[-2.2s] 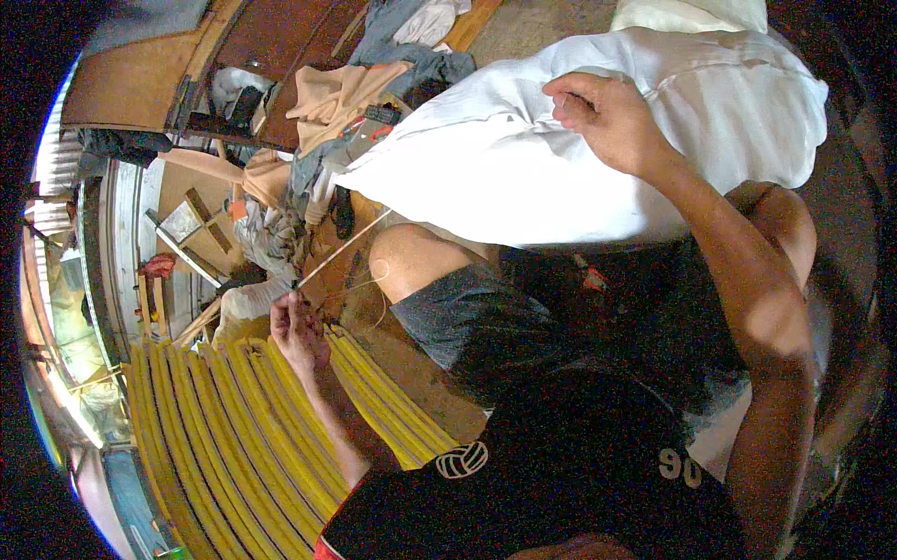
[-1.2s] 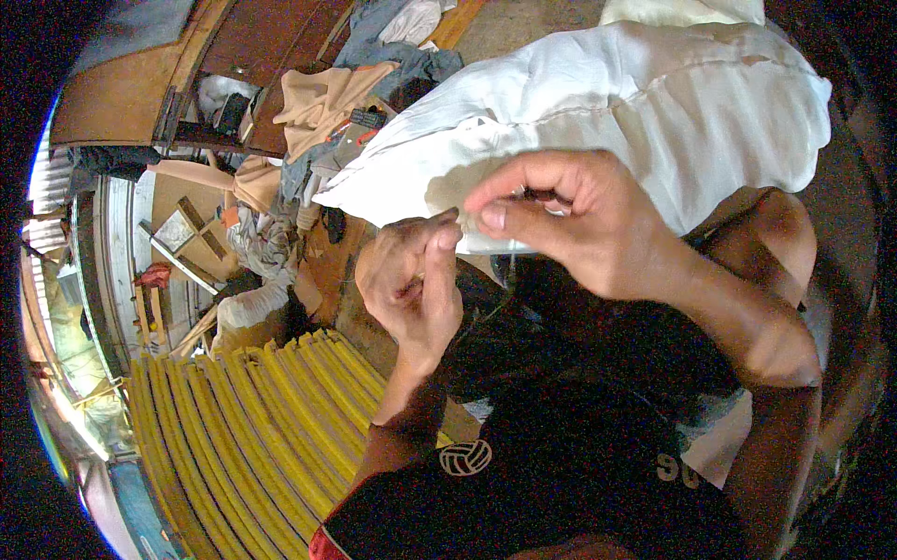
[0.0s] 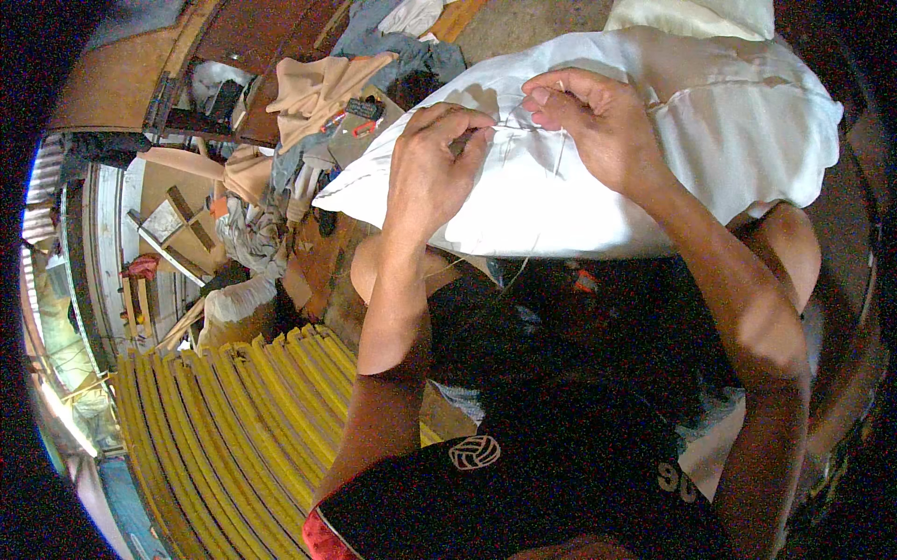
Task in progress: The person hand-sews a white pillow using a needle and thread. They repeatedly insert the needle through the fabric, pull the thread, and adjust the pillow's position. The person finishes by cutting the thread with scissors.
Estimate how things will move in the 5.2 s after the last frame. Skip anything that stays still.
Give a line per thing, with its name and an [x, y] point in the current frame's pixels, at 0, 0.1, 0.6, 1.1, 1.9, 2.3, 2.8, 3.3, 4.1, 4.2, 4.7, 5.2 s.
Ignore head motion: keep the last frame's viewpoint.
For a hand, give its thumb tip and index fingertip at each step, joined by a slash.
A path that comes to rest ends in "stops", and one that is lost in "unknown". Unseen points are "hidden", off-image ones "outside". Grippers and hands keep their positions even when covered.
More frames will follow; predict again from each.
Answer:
left hand: [487, 134]/[485, 126] [487, 133]/[485, 125] [487, 130]/[486, 123] [488, 130]/[488, 123] [497, 135]/[501, 126] [488, 132]/[484, 125] [492, 136]/[489, 129] [496, 135]/[499, 128] [505, 152]/[506, 140] [507, 149]/[508, 136] [505, 147]/[514, 131] [514, 142]/[511, 128]

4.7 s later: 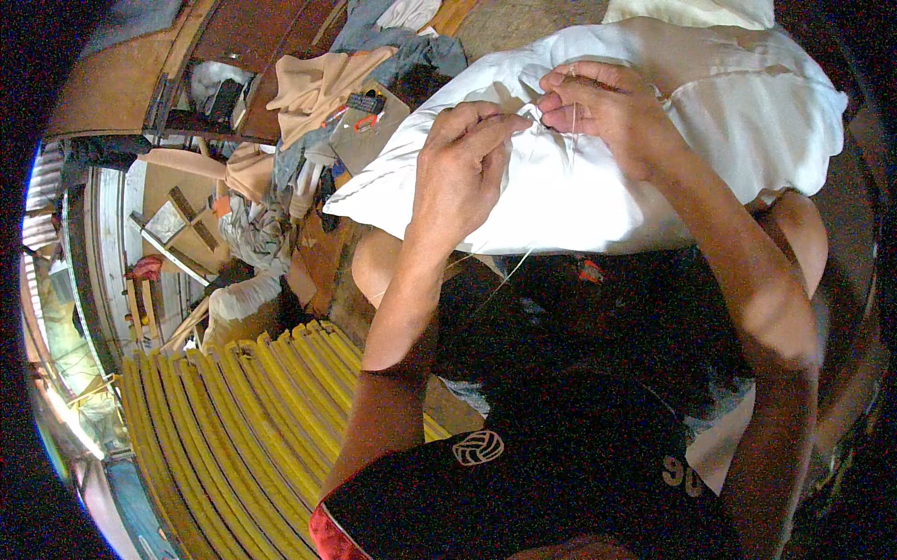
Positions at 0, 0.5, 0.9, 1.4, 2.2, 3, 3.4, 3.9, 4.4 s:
sewing needle with white thread: [537, 101] [535, 98] [536, 101] [538, 105] [544, 116] [535, 122] [537, 119] [515, 132] [253, 241]
left hand: [508, 143]/[517, 126] [518, 137]/[514, 122] [509, 142]/[505, 129] [510, 139]/[507, 129] [518, 143]/[519, 137] [518, 149]/[512, 133] [524, 141]/[519, 132] [512, 152]/[511, 145] [224, 284]/[227, 273]
right hand: [551, 93]/[544, 86] [548, 85]/[540, 90] [544, 87]/[536, 94] [541, 101]/[540, 97] [553, 97]/[543, 108] [557, 94]/[539, 100] [570, 90]/[550, 94] [567, 90]/[558, 82] [615, 78]/[599, 51]

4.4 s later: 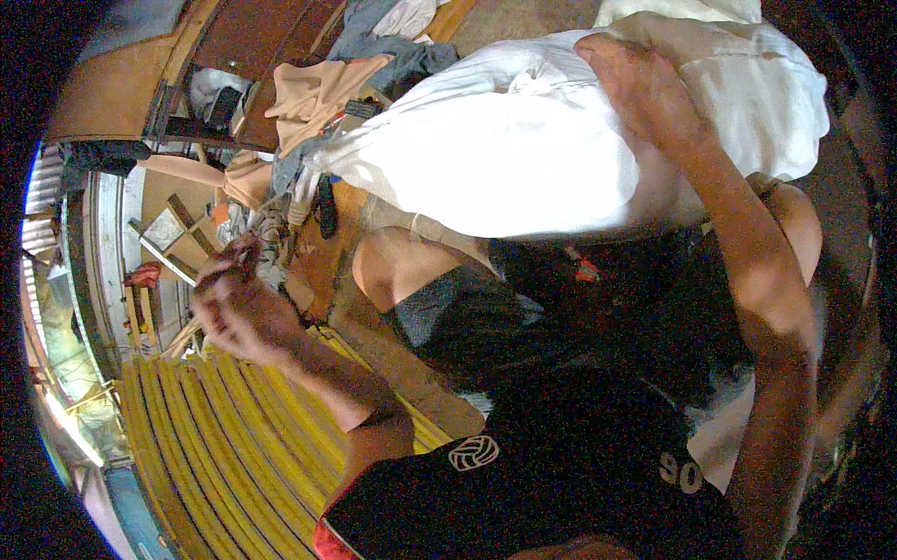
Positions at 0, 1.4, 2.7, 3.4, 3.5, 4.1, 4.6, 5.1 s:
large white pillow: [586, 133] [586, 141] [597, 132] [565, 133] stops
sewing needle with white thread: [252, 241] [374, 236] [390, 157] [390, 299] [463, 307] [743, 24] [574, 79] [543, 76]
left hand: [224, 283]/[227, 272] [369, 248]/[367, 235] [391, 165]/[381, 171] [363, 324]/[364, 309] [419, 342]/[412, 325] [450, 315]/[453, 284] [476, 140]/[477, 127] [487, 144]/[483, 131]
right hand: [606, 77]/[590, 51] [582, 79]/[583, 77] [661, 54]/[663, 43] [583, 197]/[573, 181] [508, 327]/[497, 294] [717, 92]/[708, 63] [582, 73]/[559, 60] [543, 74]/[530, 73]

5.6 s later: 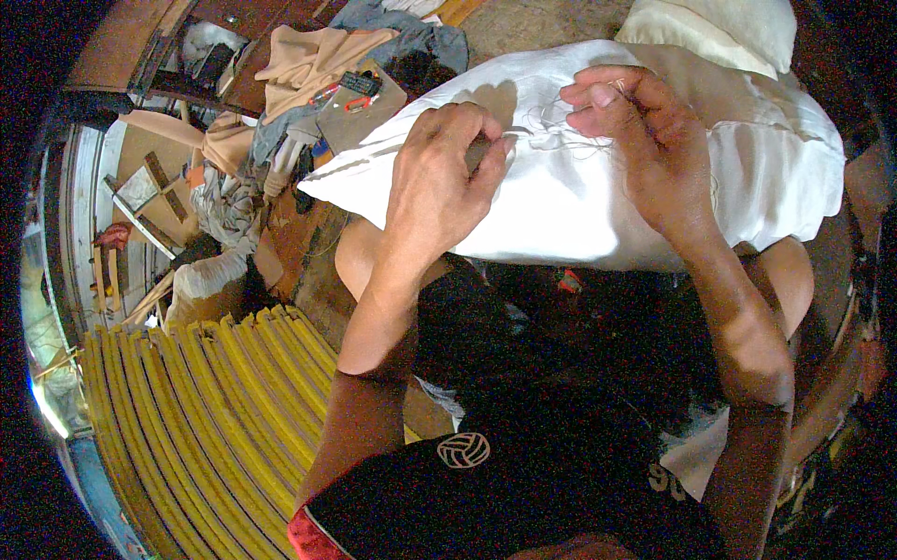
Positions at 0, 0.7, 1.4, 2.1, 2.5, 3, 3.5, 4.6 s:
large white pillow: [591, 157] [596, 161] [596, 160] [597, 160] [600, 160] [611, 162] [609, 159] [604, 160]
sewing needle with white thread: [591, 92] [586, 98] [536, 107] [534, 113] [529, 116] [525, 131] [551, 106] [555, 105]
left hand: [498, 147]/[491, 133] [491, 145]/[494, 131] [496, 143]/[495, 129] [498, 141]/[496, 130] [500, 141]/[498, 130] [506, 147]/[510, 129] stops
right hand: [599, 87]/[577, 88] [604, 97]/[579, 89] [566, 101]/[548, 97] [565, 108]/[550, 104] [559, 110]/[548, 108] [545, 125]/[535, 129] [579, 91]/[557, 95] [574, 93]/[555, 97]

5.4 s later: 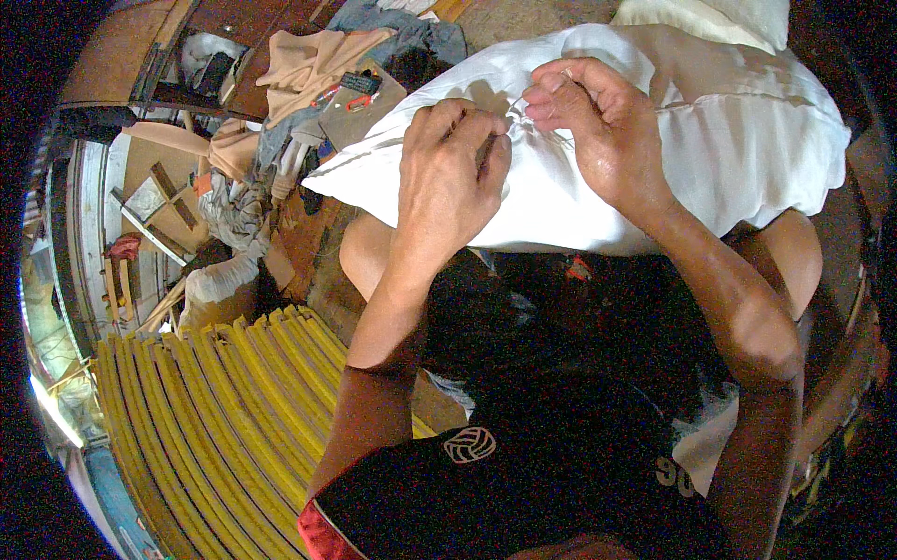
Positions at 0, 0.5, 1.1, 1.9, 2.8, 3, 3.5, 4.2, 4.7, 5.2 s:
large white pillow: [594, 143] [595, 144] [595, 143] [602, 146] [602, 139] [608, 147] [575, 138] [568, 133] [571, 136] [561, 145]
sewing needle with white thread: [520, 99] [529, 102] [528, 102] [526, 121] [424, 151] [345, 193] [189, 305] [385, 226] [249, 257] [299, 312]
left hand: [498, 141]/[495, 128] [499, 141]/[495, 129] [498, 140]/[494, 128] [507, 138]/[504, 128] [421, 159]/[417, 158] [343, 205]/[346, 200] [178, 315]/[179, 308] [377, 222]/[361, 210] [253, 260]/[253, 260] [269, 315]/[276, 294]
right hand: [552, 81]/[537, 81] [552, 83]/[537, 83] [549, 81]/[535, 83] [543, 99]/[527, 109] [638, 96]/[642, 88] [648, 89]/[656, 80] [656, 112]/[645, 61] [659, 101]/[654, 60] [654, 114]/[647, 69] [631, 89]/[632, 65]

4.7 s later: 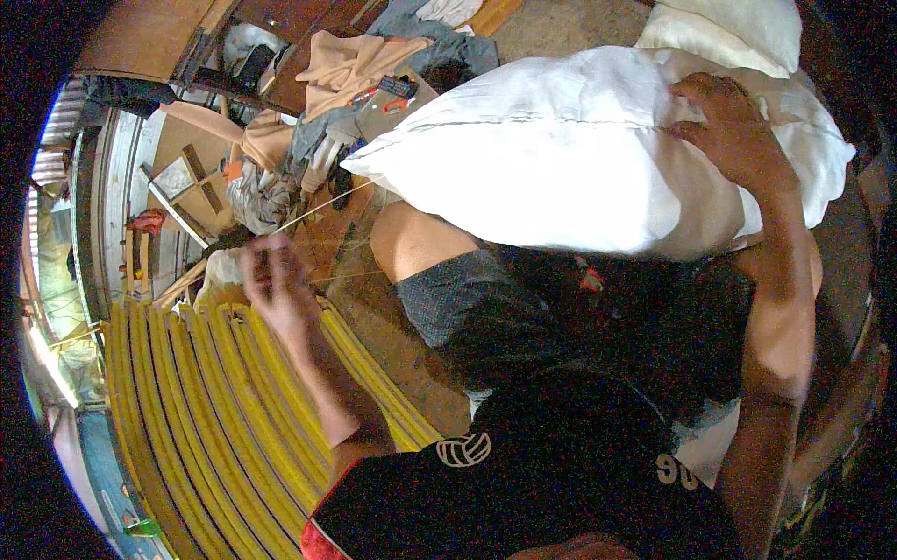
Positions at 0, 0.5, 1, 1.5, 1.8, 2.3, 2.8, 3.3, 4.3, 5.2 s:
sewing needle with white thread: [272, 238] [315, 298] [508, 282] [559, 90] [538, 103] [539, 109] [536, 109] [534, 112] [549, 111] [548, 116]
left hand: [275, 242]/[276, 242] [284, 297]/[294, 278] [489, 258]/[491, 206] [476, 115]/[470, 102] [511, 133]/[505, 119] [518, 136]/[514, 119] [511, 133]/[508, 123] [512, 131]/[510, 125] [522, 128]/[520, 126] [523, 142]/[523, 130]
right hand: [683, 136]/[679, 91] [663, 108]/[664, 85] [528, 279]/[519, 263] [579, 88]/[565, 85] [559, 94]/[550, 88] [566, 91]/[556, 92] [560, 95]/[554, 94] [558, 98]/[552, 96] [560, 96]/[550, 101] [564, 92]/[553, 97]

